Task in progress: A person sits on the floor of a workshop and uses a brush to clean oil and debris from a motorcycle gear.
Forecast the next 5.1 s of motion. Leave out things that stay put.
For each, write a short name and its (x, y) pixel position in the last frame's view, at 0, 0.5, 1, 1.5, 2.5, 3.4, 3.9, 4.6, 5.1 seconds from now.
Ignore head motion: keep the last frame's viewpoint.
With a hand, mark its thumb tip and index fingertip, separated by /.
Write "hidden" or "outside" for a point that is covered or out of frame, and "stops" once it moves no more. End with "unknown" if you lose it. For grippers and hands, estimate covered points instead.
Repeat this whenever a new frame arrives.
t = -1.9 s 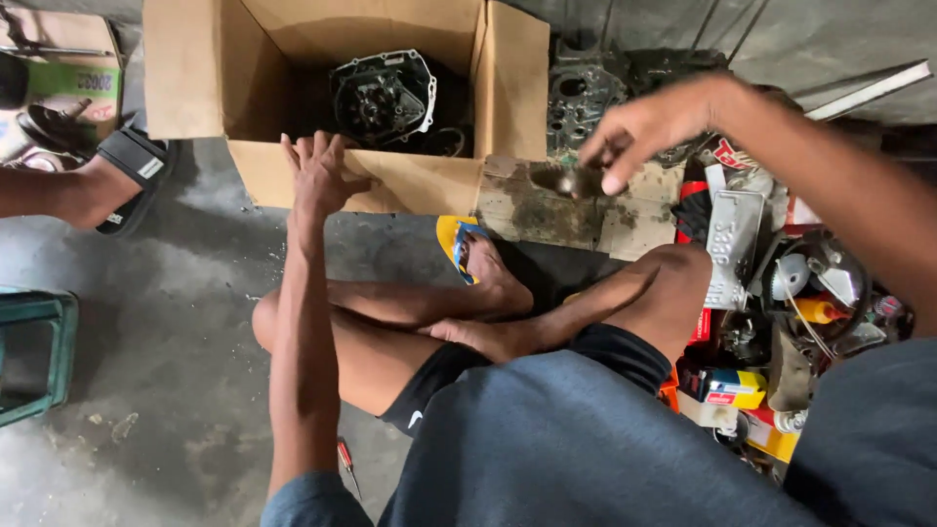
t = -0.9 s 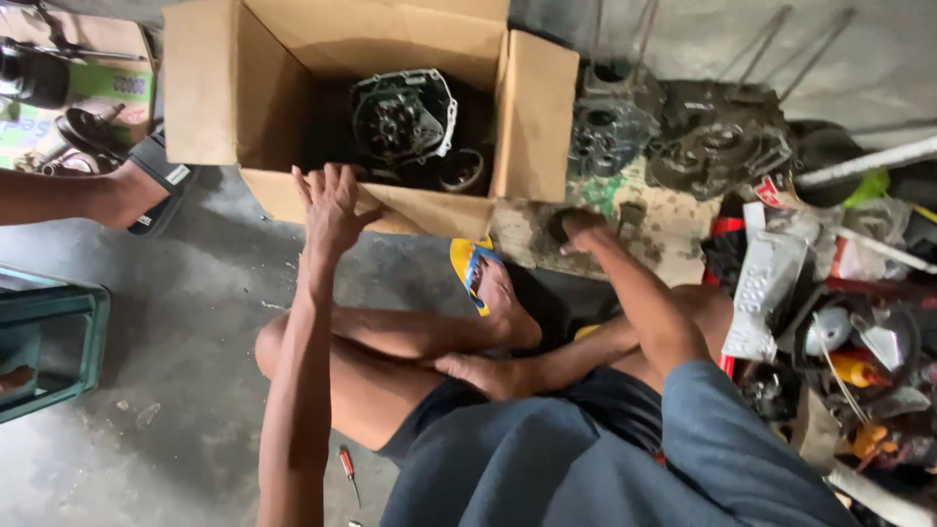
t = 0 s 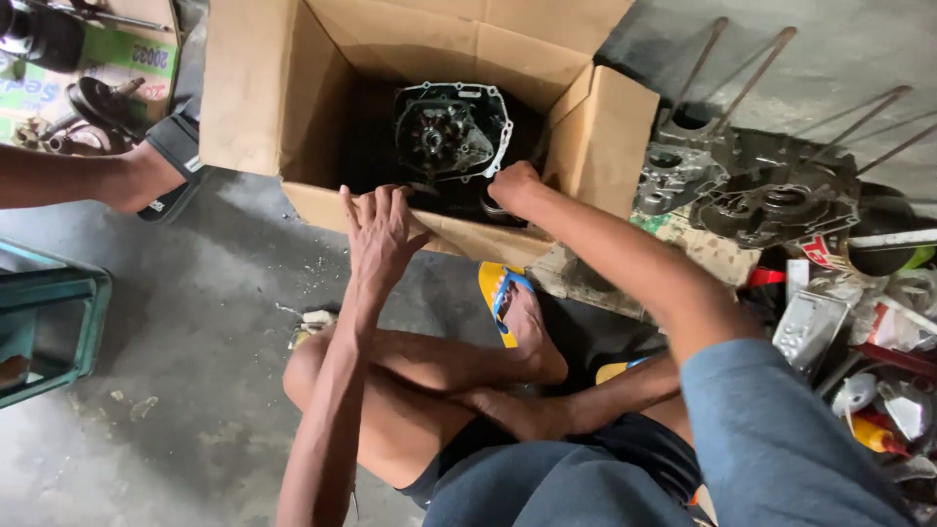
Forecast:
dark toothed metal gear: (627, 292) (627, 292) (627, 292) (627, 292) (627, 292) (627, 292) (627, 292) (617, 264) (637, 298)
right hand: (511, 198)/(514, 201) (506, 198)/(511, 204) (505, 208)/(519, 183) (481, 215)/(515, 189) (497, 210)/(524, 176) (649, 286)/(682, 262) (582, 269)/(620, 241) (576, 269)/(613, 228) (583, 270)/(625, 254)

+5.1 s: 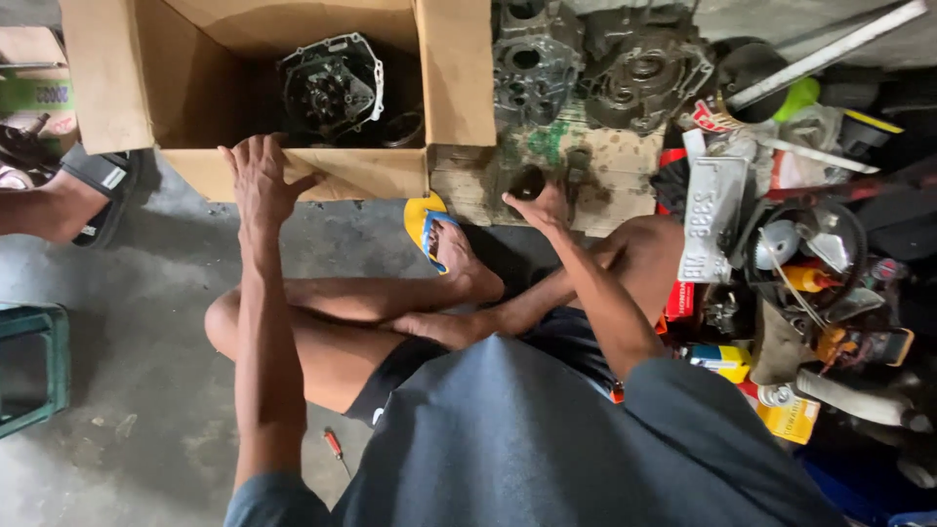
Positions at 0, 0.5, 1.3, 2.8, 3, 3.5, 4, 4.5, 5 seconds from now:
dark toothed metal gear: (526, 184) (528, 213) (523, 249) (501, 241) (490, 238) stops
left hand: (319, 183)/(282, 135) (454, 236)/(447, 215) (543, 256)/(514, 218) (487, 222)/(508, 234) (467, 218)/(501, 232) (469, 217)/(505, 230) stops
right hand: (499, 192)/(540, 171) (540, 186)/(539, 197) (536, 229)/(539, 232) (554, 218)/(571, 205) (583, 206)/(587, 220) (586, 193)/(594, 192) (594, 189)/(589, 193) (577, 201)/(589, 199) (585, 186)/(594, 188)

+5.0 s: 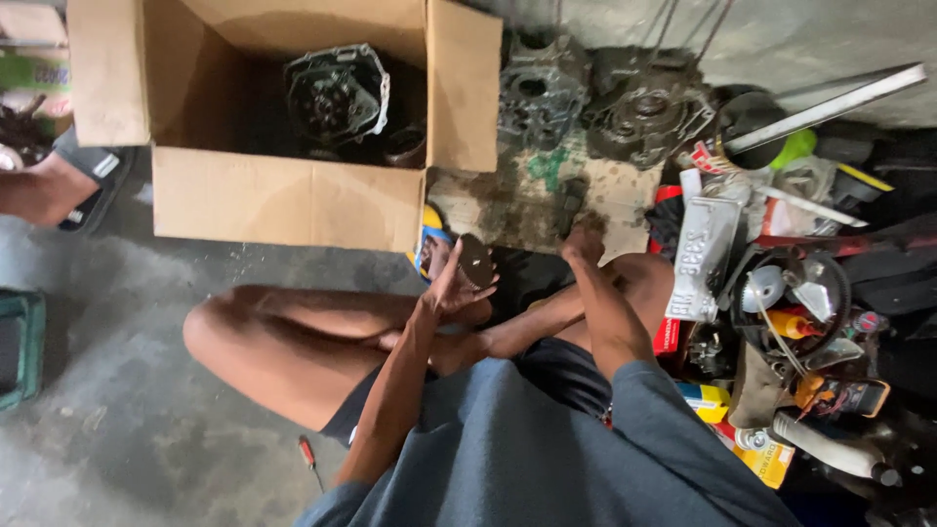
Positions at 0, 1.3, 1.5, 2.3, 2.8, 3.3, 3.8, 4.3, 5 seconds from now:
dark toothed metal gear: (474, 262) (465, 258) (469, 260) (499, 251) (512, 259) (508, 252) (513, 255) (505, 257) (495, 252)
flat paintbrush with grey handle: (571, 205) (571, 260) (575, 263) (607, 247) (565, 264) (612, 241) (584, 247) (564, 258) (554, 264)
left hand: (456, 239)/(489, 253) (431, 235)/(479, 251) (437, 235)/(481, 250) (449, 232)/(521, 224) (480, 238)/(513, 228) (472, 236)/(510, 228) (484, 239)/(498, 227) (481, 244)/(495, 222) (450, 235)/(495, 217)
right hand: (575, 224)/(584, 226) (579, 253)/(572, 262) (584, 260)/(577, 264) (664, 271)/(638, 279) (623, 278)/(600, 272) (652, 262)/(618, 269) (635, 270)/(608, 269) (619, 276)/(593, 271) (610, 275)/(587, 275)

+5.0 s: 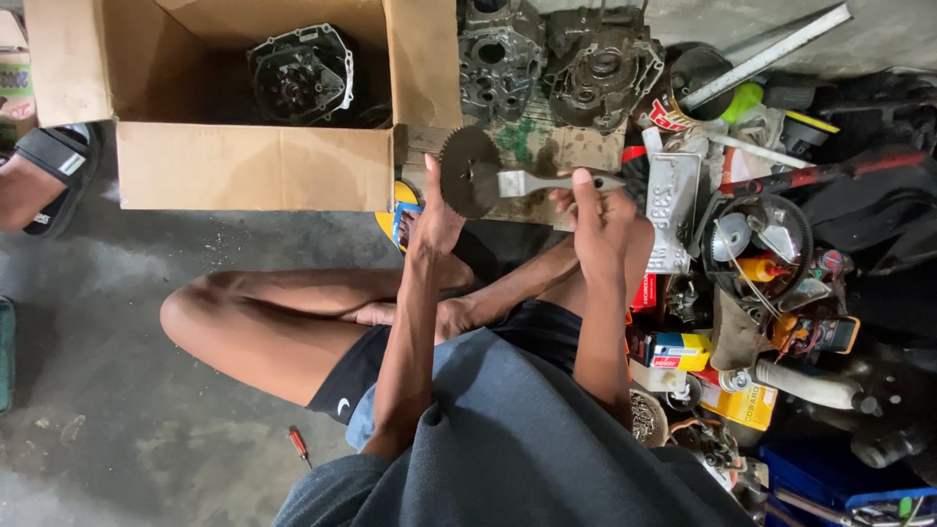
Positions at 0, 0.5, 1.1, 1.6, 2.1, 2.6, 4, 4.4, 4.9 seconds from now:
dark toothed metal gear: (471, 173) (463, 172) (473, 171) (462, 165) (467, 166) (460, 163) (450, 160) (471, 171) (488, 182)
flat paintbrush with grey handle: (530, 183) (546, 183) (559, 175) (570, 182) (530, 181) (545, 187) (563, 174) (550, 180) (538, 168)
left hand: (424, 147)/(469, 146) (415, 146)/(461, 143) (430, 146)/(469, 146) (415, 150)/(456, 141) (429, 158)/(462, 146) (444, 129)/(450, 143) (401, 134)/(447, 131) (424, 148)/(471, 146) (457, 159)/(493, 163)
right hand: (583, 177)/(562, 184) (610, 174)/(583, 174) (621, 172)/(592, 175) (604, 177)/(584, 199) (587, 173)/(562, 185) (608, 181)/(583, 179) (623, 176)/(592, 177) (600, 176)/(576, 185) (600, 165)/(575, 169)

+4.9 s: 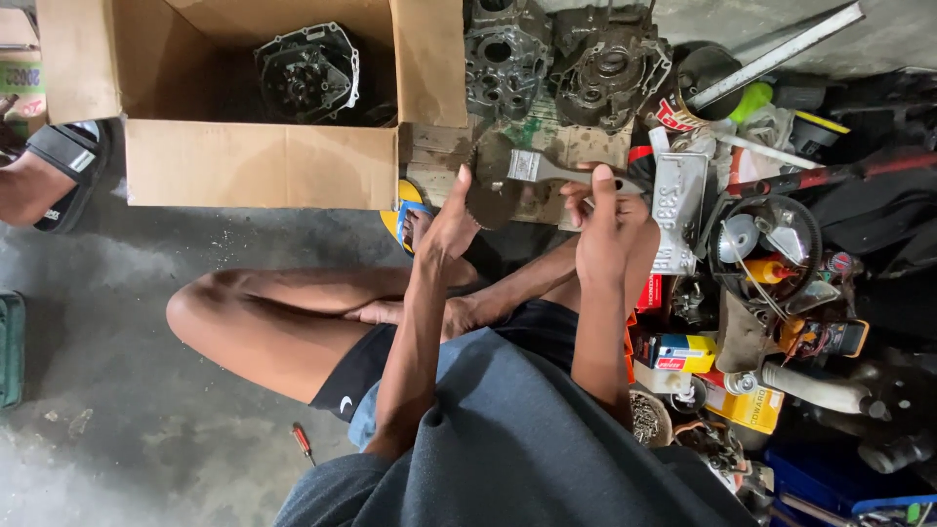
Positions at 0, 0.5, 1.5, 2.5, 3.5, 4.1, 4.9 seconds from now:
dark toothed metal gear: (492, 181) (488, 183) (488, 218) (488, 202) (446, 184) (444, 181) (452, 180)
flat paintbrush with grey handle: (542, 168) (573, 168) (558, 149) (570, 152) (531, 126) (530, 152) (527, 172)
left hand: (461, 159)/(498, 163) (473, 176)/(481, 162) (493, 214)/(488, 191) (468, 194)/(470, 185) (413, 135)/(470, 154) (378, 126)/(451, 152) (411, 140)/(460, 147)
right hand: (605, 166)/(579, 170) (641, 171)/(613, 171) (619, 119)/(596, 130) (628, 130)/(607, 136) (560, 152)/(552, 125) (552, 178)/(545, 157) (593, 165)/(570, 163)

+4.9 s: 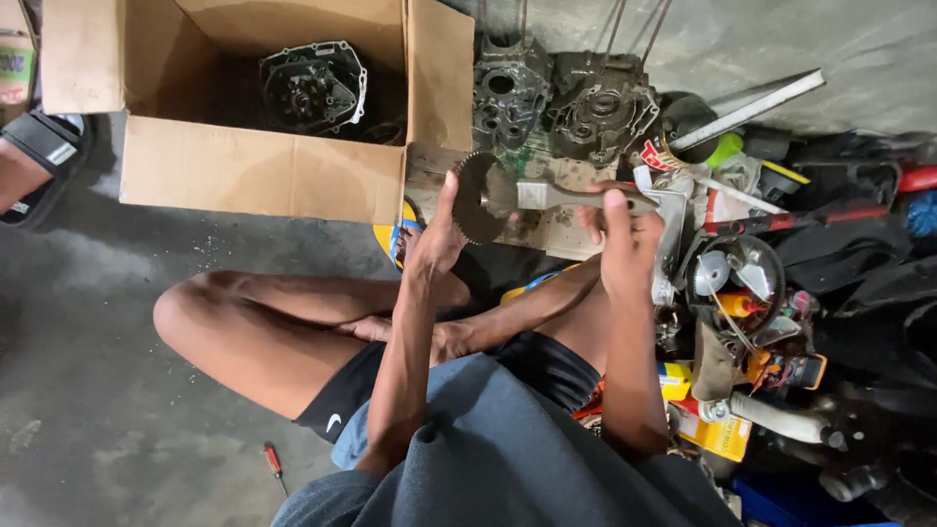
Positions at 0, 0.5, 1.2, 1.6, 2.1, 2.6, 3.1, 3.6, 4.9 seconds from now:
dark toothed metal gear: (480, 198) (485, 201) (496, 214) (487, 215) (496, 227) (492, 239) (471, 214) (476, 214) (456, 186)
flat paintbrush with grey handle: (552, 195) (548, 215) (555, 195) (580, 192) (592, 184) (562, 191) (597, 173) (561, 206) (539, 204)
left hand: (452, 156)/(485, 167) (456, 173)/(472, 174) (480, 186)/(469, 198) (493, 207)/(487, 201) (502, 228)/(502, 202) (496, 229)/(491, 208) (438, 187)/(475, 190) (424, 174)/(490, 184) (389, 166)/(449, 169)
right hand: (616, 192)/(593, 189) (609, 202)/(586, 203) (610, 190)/(587, 188) (646, 186)/(619, 186) (649, 174)/(624, 177) (625, 169)/(598, 176) (653, 181)/(631, 171) (582, 231)/(573, 211) (562, 228)/(552, 207)

